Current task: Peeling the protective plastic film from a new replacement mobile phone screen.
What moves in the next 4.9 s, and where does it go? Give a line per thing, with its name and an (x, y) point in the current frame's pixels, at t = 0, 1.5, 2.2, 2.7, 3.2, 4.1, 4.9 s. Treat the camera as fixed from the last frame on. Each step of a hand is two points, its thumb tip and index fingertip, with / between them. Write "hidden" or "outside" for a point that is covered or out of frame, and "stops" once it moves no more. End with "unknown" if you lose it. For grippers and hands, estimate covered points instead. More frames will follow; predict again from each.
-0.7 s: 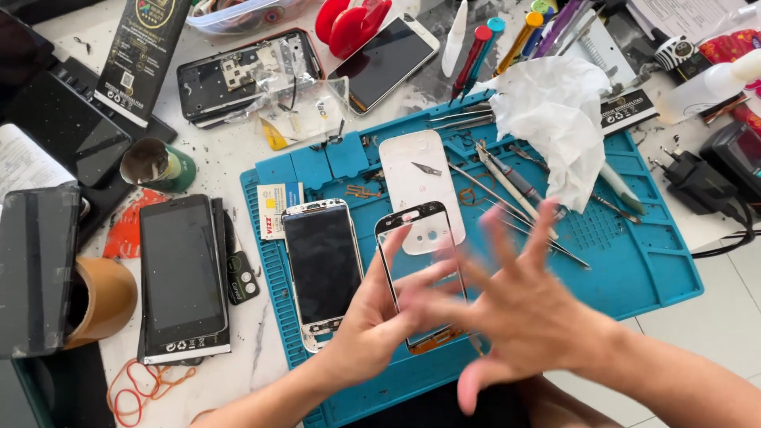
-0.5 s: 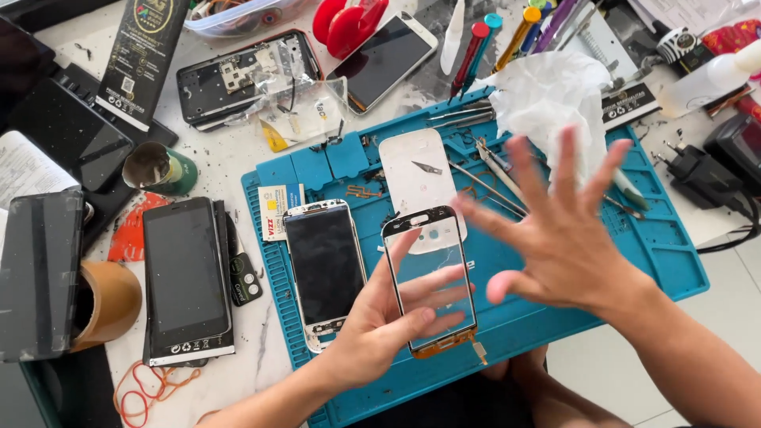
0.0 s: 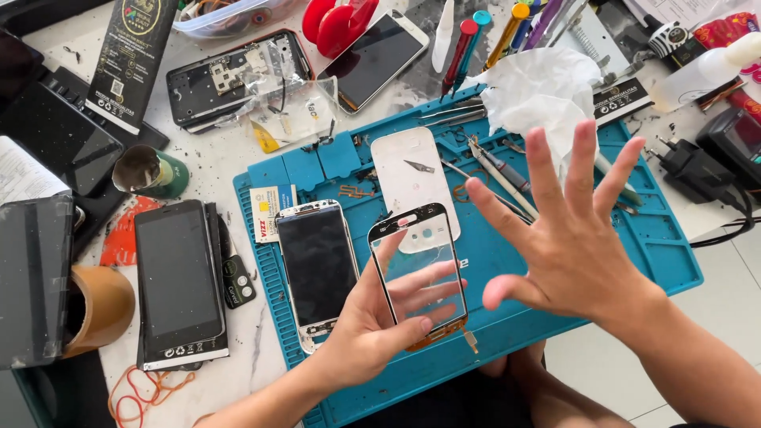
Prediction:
left hand: (427, 320)/(403, 229) (430, 327)/(396, 219) (428, 328)/(395, 220) (428, 325)/(394, 220) (424, 317)/(419, 233) (409, 303)/(423, 232) (416, 296)/(428, 231)
right hand: (487, 319)/(464, 195) (468, 266)/(481, 261) (496, 254)/(467, 242) (477, 281)/(451, 241) (454, 364)/(407, 272) (450, 309)/(429, 234) (451, 314)/(431, 233)

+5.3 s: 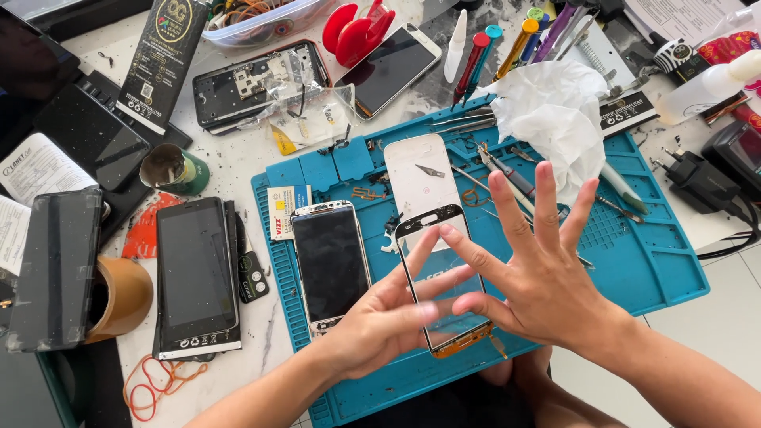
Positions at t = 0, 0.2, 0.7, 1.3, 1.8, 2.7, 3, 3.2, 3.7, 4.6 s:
black-framed transparent replacement phone screen: (444, 281) (441, 277) (442, 277) (466, 298) (509, 240) (466, 267) (464, 269) (469, 271) (481, 270) (475, 285)
left hand: (435, 316)/(436, 229) (434, 308)/(437, 229) (436, 330)/(433, 231) (447, 338)/(454, 258) (421, 293)/(425, 289) (486, 252)/(466, 204) (471, 236)/(466, 207) (462, 231)/(464, 207) (445, 235)/(472, 210) (446, 196)/(448, 192)
right hand: (456, 310)/(439, 229) (452, 313)/(438, 233) (452, 313)/(440, 231) (476, 284)/(471, 247) (535, 217)/(523, 207) (495, 236)/(486, 232) (492, 241)/(492, 242) (493, 238)/(484, 235) (496, 236)/(485, 202) (493, 239)/(482, 211)

